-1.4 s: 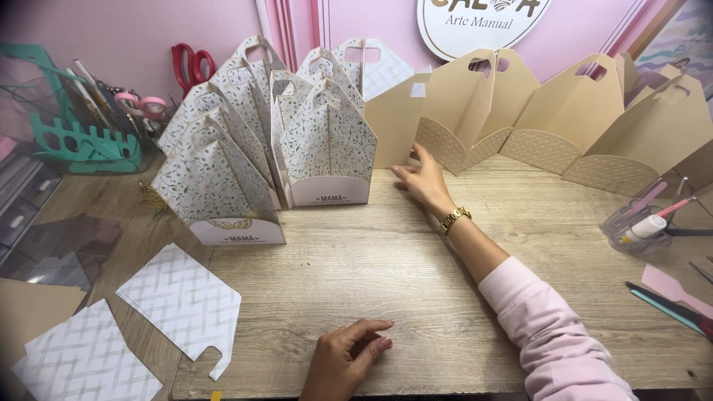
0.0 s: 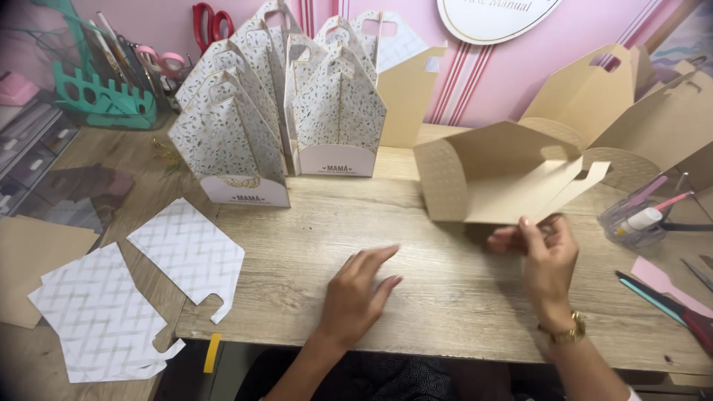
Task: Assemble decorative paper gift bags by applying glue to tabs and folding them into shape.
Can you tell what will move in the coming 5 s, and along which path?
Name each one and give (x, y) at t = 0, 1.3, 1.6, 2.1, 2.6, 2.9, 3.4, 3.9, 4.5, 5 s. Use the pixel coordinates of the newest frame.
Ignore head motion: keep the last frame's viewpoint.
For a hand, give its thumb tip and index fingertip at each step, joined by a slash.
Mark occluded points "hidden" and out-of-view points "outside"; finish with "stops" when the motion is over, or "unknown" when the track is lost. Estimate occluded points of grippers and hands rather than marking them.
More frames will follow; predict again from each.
kraft gift bag with embossed pocket: (496, 178) (445, 257) (445, 254) (406, 256) (413, 251) (423, 252) (444, 249) (449, 242) stops
plain kraft panel with handle cutout: (572, 194) (518, 120) stops
white lattice-patterned paper panel: (102, 312) (102, 312) (102, 312) (102, 312) (102, 312) (81, 314) (99, 274) (368, 244) (372, 257) (376, 251)
white glue bottle with yellow tip: (638, 221) (638, 221) (638, 221) (638, 221) (638, 221) (638, 221) (638, 221) (645, 214) (679, 210) (454, 268)
left hand: (402, 278)/(400, 248) (381, 247)/(411, 241) (374, 270)/(396, 250) (405, 317)/(417, 294) (151, 292)/(80, 293) (116, 312)/(26, 314) (71, 314)/(47, 294) (337, 253)/(324, 247) (347, 258)/(335, 237) (363, 272)/(338, 247)
right hand: (526, 216)/(526, 224) (549, 121)/(540, 132) (538, 136)/(551, 126) (470, 297)/(478, 253) (453, 286)/(477, 242) (474, 286)/(494, 242) (477, 299)/(487, 270) (618, 216)/(661, 208) (664, 203)/(651, 219) (406, 306)/(456, 271)

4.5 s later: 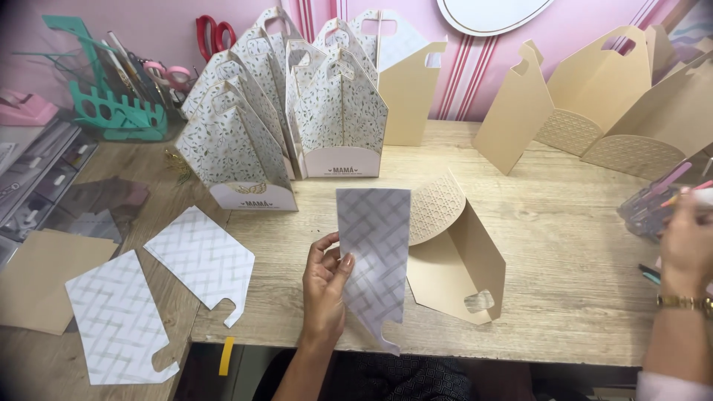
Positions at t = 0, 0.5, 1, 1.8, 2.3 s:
white lattice-patterned paper panel: (374, 256) (376, 250) (348, 260) (344, 261) (349, 256)
white glue bottle with yellow tip: (700, 198) (456, 266) (443, 304) (435, 315) (415, 281)
left hand: (352, 257)/(339, 237) (366, 271)/(342, 247) (356, 294)/(352, 241) (349, 286)/(355, 241) (366, 279)/(355, 243)
right hand: (683, 191)/(671, 209) (409, 305)/(457, 269) (408, 334)/(444, 306) (437, 311)/(436, 309) (397, 332)/(417, 274)

